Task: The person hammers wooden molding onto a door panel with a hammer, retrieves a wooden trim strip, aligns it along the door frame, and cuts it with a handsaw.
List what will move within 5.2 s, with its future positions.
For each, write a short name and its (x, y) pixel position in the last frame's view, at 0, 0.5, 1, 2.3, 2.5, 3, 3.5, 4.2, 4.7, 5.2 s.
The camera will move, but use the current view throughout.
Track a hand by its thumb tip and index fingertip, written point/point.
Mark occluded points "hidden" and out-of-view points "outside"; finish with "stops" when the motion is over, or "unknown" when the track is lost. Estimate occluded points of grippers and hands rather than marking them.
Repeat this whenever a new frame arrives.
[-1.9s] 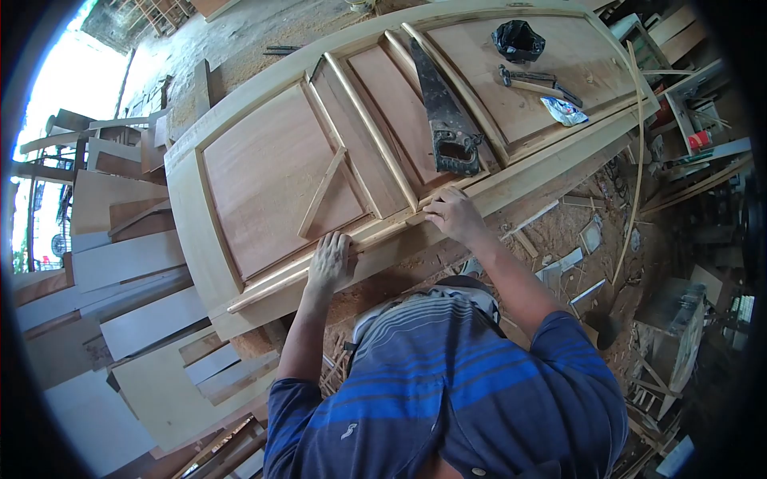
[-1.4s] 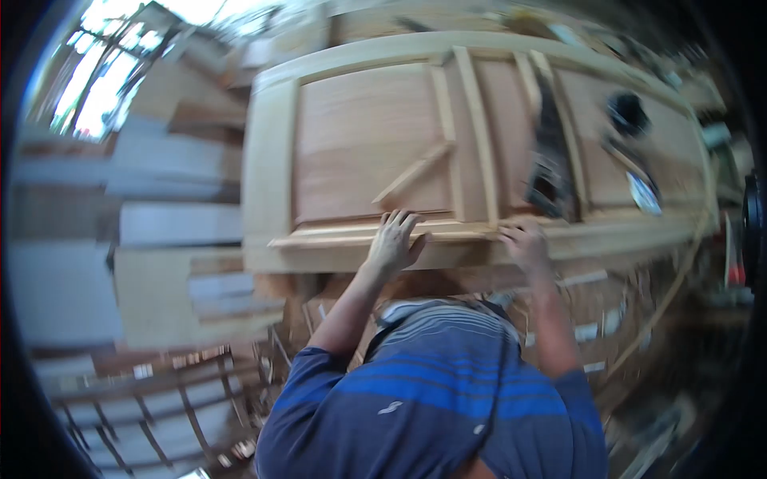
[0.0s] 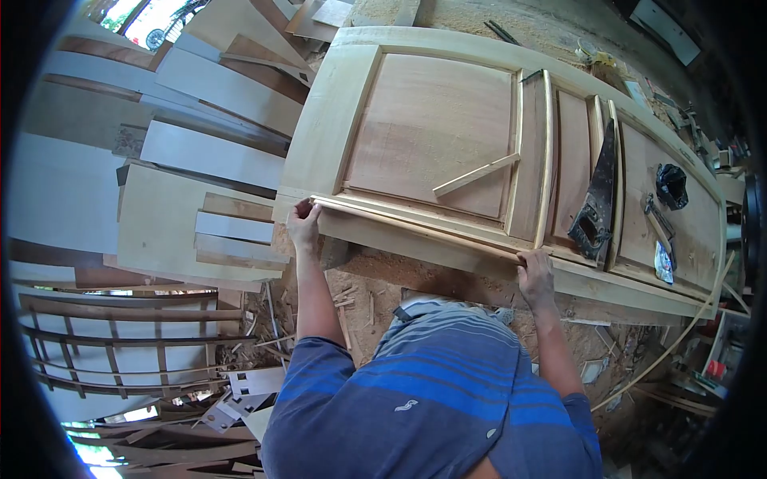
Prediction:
handsaw with dark handle: (598, 198) (598, 198) (598, 198) (598, 198) (598, 198) (598, 198) (598, 198) (602, 201) (521, 290) (511, 303)
long rounded molding strip: (416, 230) (421, 227) (425, 226) (429, 226) (429, 225) (438, 226) (424, 228) (429, 228) stops
left hand: (317, 202)/(307, 197) (317, 199)/(314, 201) (323, 196)/(318, 199) (325, 192)/(318, 202) (323, 193)/(315, 202) (464, 233)/(461, 213) (492, 258)/(497, 240) stops
right hand: (520, 269)/(522, 255) (521, 265)/(522, 249) (523, 264)/(525, 249) (526, 262)/(525, 249) (526, 263)/(525, 250) (527, 261)/(526, 253) (508, 260)/(506, 250) (593, 237)/(599, 231) (511, 340)/(512, 346) (500, 345)/(501, 345)

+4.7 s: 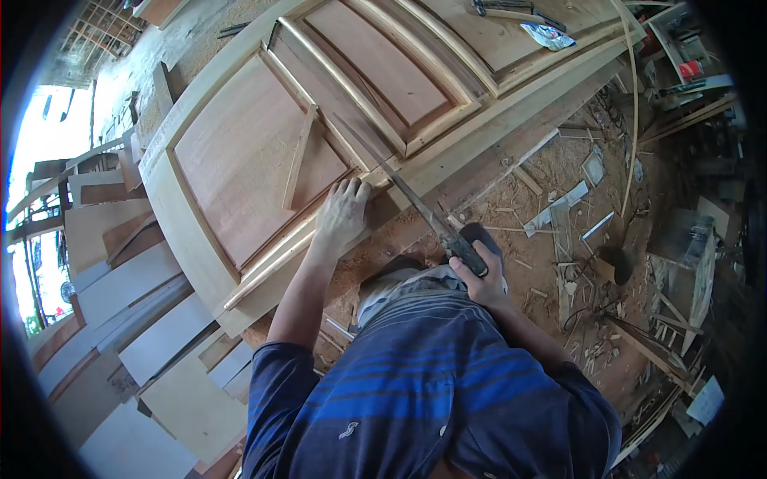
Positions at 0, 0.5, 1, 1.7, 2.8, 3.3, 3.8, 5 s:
handsaw with dark handle: (419, 206) (424, 227) (419, 218) (415, 213) (432, 237) (428, 228) (427, 225) (452, 219)
long rounded molding strip: (300, 243) (301, 239) (302, 240) (282, 232) (281, 234) (280, 233) (277, 236) (288, 225)
left hand: (362, 202)/(364, 188) (370, 203)/(365, 183) (374, 200)/(366, 185) (361, 162)/(338, 144) (361, 174)/(335, 151) (365, 174)/(332, 153) (362, 174)/(332, 153) (378, 156)/(351, 137)
right hand: (452, 259)/(462, 260) (444, 274)/(451, 269) (444, 269)/(449, 267) (436, 265)/(442, 262) (457, 294)/(463, 291) (453, 285)/(458, 282) (458, 291)/(463, 284) (476, 280)/(482, 279)

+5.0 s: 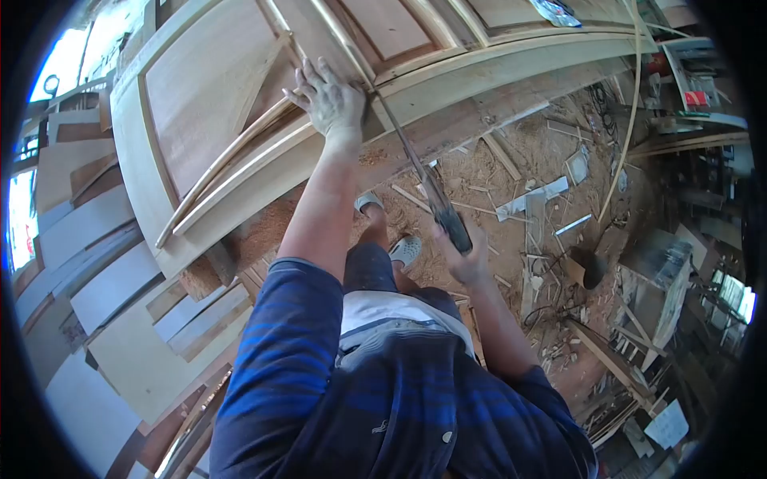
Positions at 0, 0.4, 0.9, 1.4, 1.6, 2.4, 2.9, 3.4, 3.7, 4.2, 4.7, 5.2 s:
handsaw with dark handle: (415, 158) (439, 200) (449, 201) (482, 165) (506, 168) (531, 133) (546, 144) (545, 150) (490, 48) (490, 54) (491, 61) (494, 66)
short rounded molding strip: (419, 63) (419, 63) (419, 63) (419, 63) (419, 63) (418, 63) (410, 67) (404, 70) stops
left hand: (343, 82)/(317, 60) (345, 84)/(318, 61) (357, 86)/(348, 73) (400, 68)/(395, 86) (425, 59)/(418, 68) (473, 24)/(468, 22) (460, 22)/(448, 23) (455, 26)/(444, 22) stops
right hand: (435, 234)/(443, 234) (456, 257)/(463, 255) (474, 243)/(488, 247) (528, 227)/(539, 230) (544, 215)/(552, 218) (563, 183)/(565, 186) (581, 193)/(580, 192) (576, 193)/(573, 189) (532, 98)/(530, 102) (535, 106)/(533, 113) (533, 110)/(531, 114) (538, 115)/(536, 121)

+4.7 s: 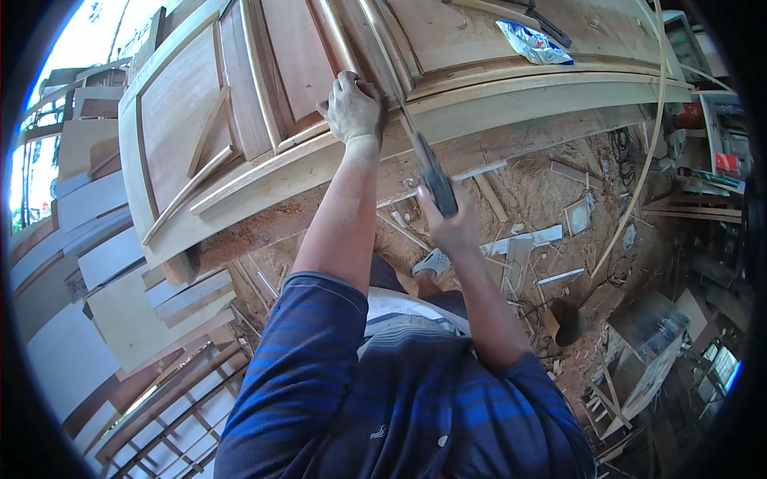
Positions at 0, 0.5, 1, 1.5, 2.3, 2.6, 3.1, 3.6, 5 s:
handsaw with dark handle: (407, 120) (411, 126) (413, 131) (415, 137) (460, 20) outside (434, 10) stops
short flat wooden stick: (207, 132) (207, 132) (207, 132) (207, 132) (207, 132) (207, 132) (201, 133) (462, 162) (405, 123)
short rounded molding strip: (321, 127) (322, 128) (321, 128) (322, 127) (340, 129) (353, 132) (342, 130) (331, 129) (333, 129)
left hand: (362, 84)/(354, 79) (364, 83)/(357, 79) (365, 86)/(355, 81) (363, 85)/(353, 80) (368, 88)/(356, 76) (375, 86)/(362, 76) (370, 86)/(363, 76) (381, 126)/(379, 104) (364, 108)/(352, 99)
right hand: (423, 194)/(430, 195) (430, 201)/(435, 203) (427, 203)/(434, 204) (430, 207)/(437, 209) (456, 70)/(478, 68) (401, 33)/(418, 19) (216, 114)/(216, 112) (487, 215)/(495, 199) (461, 64)/(454, 54)

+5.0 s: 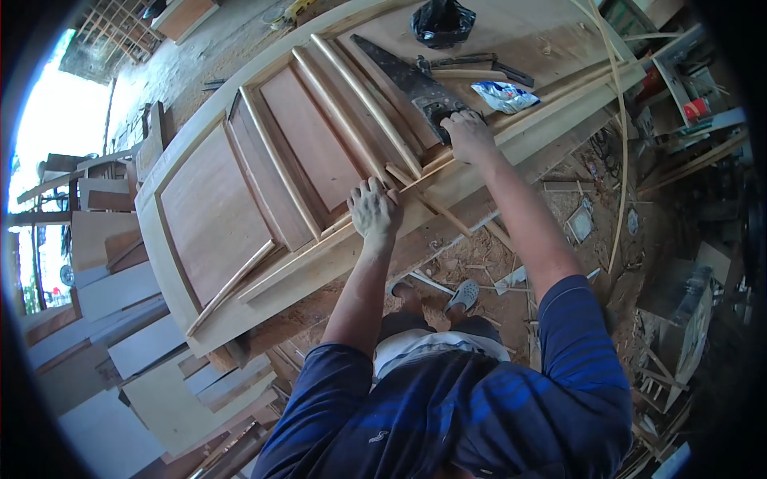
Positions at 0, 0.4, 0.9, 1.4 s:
handsaw with dark handle: (419, 90) (429, 127) (454, 242) (440, 213)
right hand: (455, 136)/(447, 129) (451, 180)/(458, 181) (473, 299)/(484, 299) (458, 262)/(463, 235)

